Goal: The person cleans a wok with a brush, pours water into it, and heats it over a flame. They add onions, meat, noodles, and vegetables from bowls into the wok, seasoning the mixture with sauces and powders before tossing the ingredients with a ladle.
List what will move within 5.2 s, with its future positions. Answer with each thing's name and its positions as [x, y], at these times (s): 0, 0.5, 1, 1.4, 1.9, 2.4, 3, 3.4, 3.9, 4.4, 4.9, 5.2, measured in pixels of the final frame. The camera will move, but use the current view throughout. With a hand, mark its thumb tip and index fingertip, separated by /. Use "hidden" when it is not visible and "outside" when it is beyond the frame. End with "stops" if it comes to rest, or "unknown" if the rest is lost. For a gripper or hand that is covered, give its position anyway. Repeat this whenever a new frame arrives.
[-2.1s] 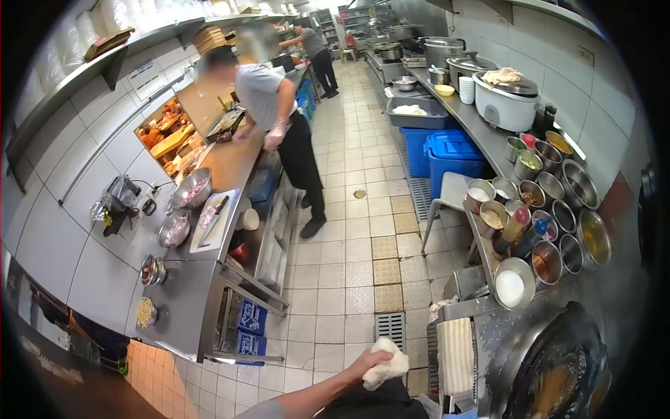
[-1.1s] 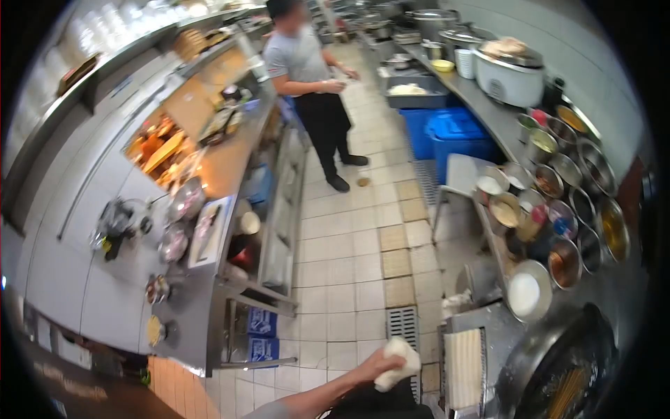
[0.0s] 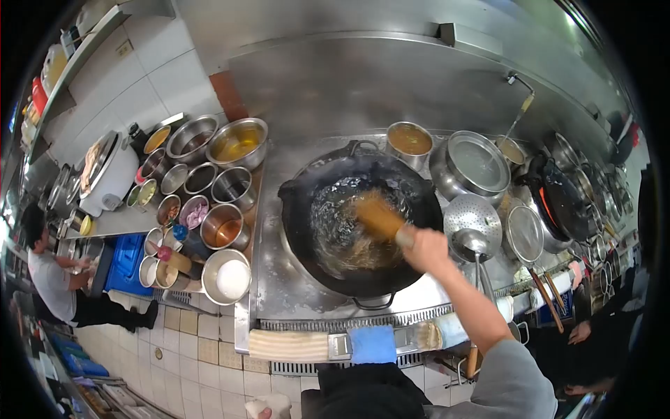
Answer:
white cloth: [269, 406] [261, 403] [251, 398] [251, 394] [256, 397] [270, 393] [267, 395] [266, 391] [269, 394] [297, 386] [315, 368] [352, 324]
bamboo wok brush: [384, 220] [337, 227] [324, 227] [360, 214] [374, 199] [365, 191] [334, 229] [333, 221] [378, 221] [342, 252] [402, 217] [348, 223]
left hand: [265, 401]/[264, 394] [256, 401]/[256, 394] [245, 396]/[247, 389] [246, 392]/[249, 386] [257, 396]/[253, 387] [274, 397]/[264, 385] [278, 405]/[263, 390] [279, 407]/[263, 391] [284, 403]/[267, 390] [299, 389]/[289, 376] [314, 365]/[313, 356] [344, 312]/[349, 310]
right hand: [401, 243]/[401, 227] [358, 247]/[364, 230] [346, 248]/[350, 234] [373, 239]/[378, 224] [386, 222]/[389, 208] [382, 220]/[388, 207] [362, 257]/[365, 240] [358, 245]/[364, 229] [397, 239]/[400, 228] [374, 266]/[375, 250] [428, 230]/[429, 222] [386, 250]/[384, 242]

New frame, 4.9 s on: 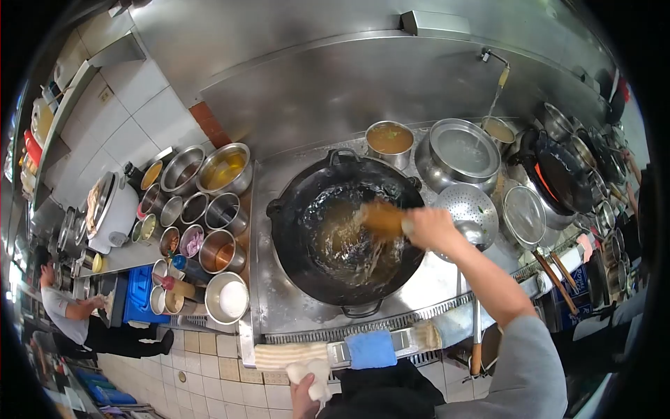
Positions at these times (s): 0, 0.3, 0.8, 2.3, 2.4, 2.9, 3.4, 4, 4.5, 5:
white cloth: [311, 377] [342, 333] [349, 312] [314, 358] [307, 348] [340, 322] [353, 339] [384, 345] [417, 371] [423, 364]
bamboo wok brush: [385, 220] [332, 234] [409, 217] [361, 295] [431, 278] [444, 296] stops
black wok: [349, 231] [349, 231] [348, 232] [340, 242] [335, 242] [348, 237] stops
long steel ladle with wooden grip: [468, 234] [468, 234] [468, 234] [468, 234] [468, 234] [463, 230] [482, 153] [470, 146] [443, 170] [439, 169]
left hand: [309, 374]/[309, 365] [332, 322]/[339, 319] [350, 303]/[349, 301] [328, 361]/[305, 340] [318, 352]/[302, 331] [344, 315]/[341, 315] [351, 333]/[349, 327] [392, 360]/[377, 338] [424, 376]/[423, 363] [433, 364]/[431, 352]
right hand: [405, 232]/[407, 223] [364, 258]/[364, 249] [447, 251]/[447, 239] [413, 344]/[419, 319] [452, 331]/[458, 312] [480, 344]/[482, 334] [493, 198]/[494, 200] [498, 201]/[497, 202] [527, 278]/[505, 268] [511, 296]/[505, 279]

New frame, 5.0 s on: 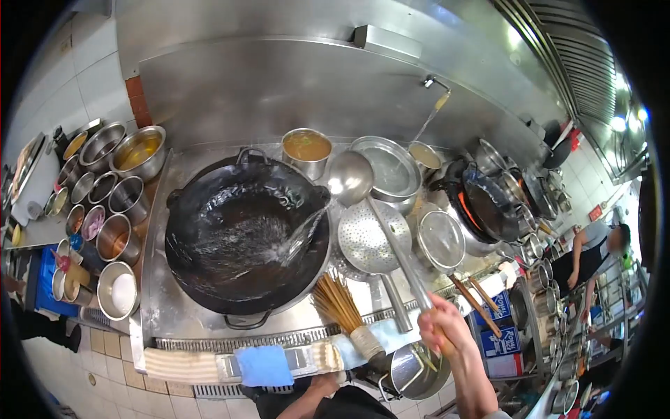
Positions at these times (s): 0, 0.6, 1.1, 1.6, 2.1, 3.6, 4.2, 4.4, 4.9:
white cloth: [326, 385] [333, 377] [334, 376] [331, 378] [313, 392] outside outside outside outside
bamboo wok brush: [347, 314] [347, 314] [347, 314] [347, 314] [347, 314] [310, 266] [259, 211] [226, 237] [230, 258]
long steel ladle with wooden grip: [350, 177] [383, 167] [321, 193] [382, 164] [358, 172] [370, 254] stops
left hand: [339, 385]/[337, 372] [339, 378]/[332, 367] [334, 382]/[332, 368] [334, 382]/[332, 369] [317, 396]/[310, 383] outside outside outside outside
right hand: [423, 317]/[415, 299] [436, 257]/[419, 247] [431, 325]/[410, 305] [410, 233]/[408, 233] [444, 296]/[415, 281] [337, 303]/[339, 281] [259, 231]/[265, 226] [239, 262]/[240, 255] [251, 290]/[251, 271]

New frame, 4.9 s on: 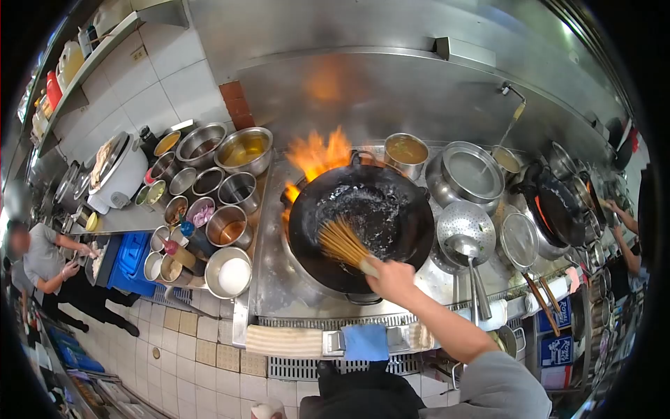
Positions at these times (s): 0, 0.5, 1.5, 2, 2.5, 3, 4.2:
white cloth: [267, 412] [265, 407] [265, 411] [263, 407] [260, 403] [258, 398] [312, 349]
bamboo wok brush: [347, 246] [340, 243] [369, 244] [366, 241] [369, 241] [343, 251] [365, 193]
left hand: [274, 414]/[264, 406] [274, 412]/[261, 402] [275, 415]/[263, 407] [274, 414]/[263, 407] [273, 412]/[265, 405] [279, 406]/[265, 395] [319, 350]/[312, 341]
right hand: [375, 271]/[375, 256] [369, 263]/[369, 251] [388, 260]/[390, 247] [388, 257]/[391, 246] [388, 259]/[391, 245] [367, 262]/[368, 248] [379, 223]/[380, 222]

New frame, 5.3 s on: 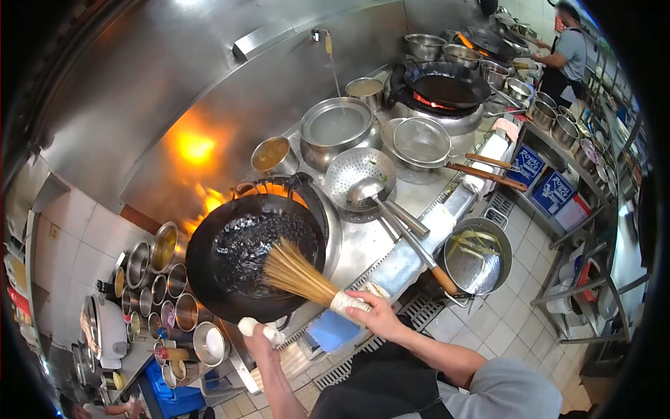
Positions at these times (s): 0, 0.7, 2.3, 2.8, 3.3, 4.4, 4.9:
white cloth: [260, 331] [281, 352] [336, 328] stops
bamboo wok brush: [308, 280] [272, 292] [348, 263] stops
long steel ladle with wooden grip: [365, 192] [365, 192] hidden hidden hidden [157, 247] [164, 243]
left hand: [263, 326]/[257, 319] [286, 347]/[261, 343] unknown
right hand: [347, 310]/[345, 293] [316, 317]/[310, 294] unknown

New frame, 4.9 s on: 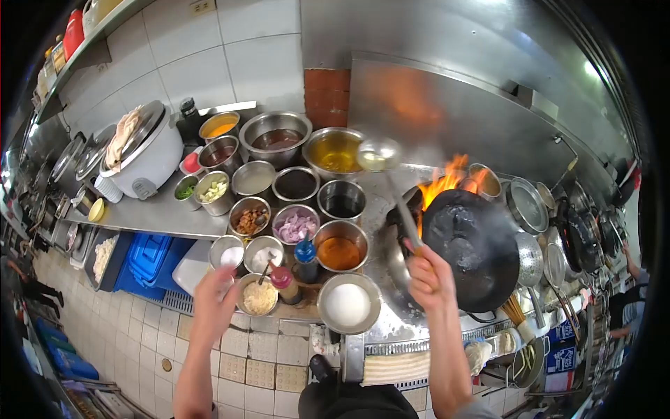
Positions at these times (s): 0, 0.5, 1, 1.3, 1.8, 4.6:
long steel ladle with wooden grip: [378, 155] [474, 226] [452, 198] [342, 185] [396, 198] hidden
handful of chopped red onion: hidden hidden [292, 214] [316, 193] [394, 204] hidden
left hand: [241, 287]/[235, 270] [295, 238]/[304, 221] [294, 219]/[299, 214] [315, 194]/[319, 185] [276, 232]/[274, 231] unknown
right hand: [426, 248]/[412, 243] [476, 353]/[477, 344] [450, 361]/[450, 346] [396, 338]/[387, 317] [445, 359]/[429, 339] [503, 361]/[503, 368]

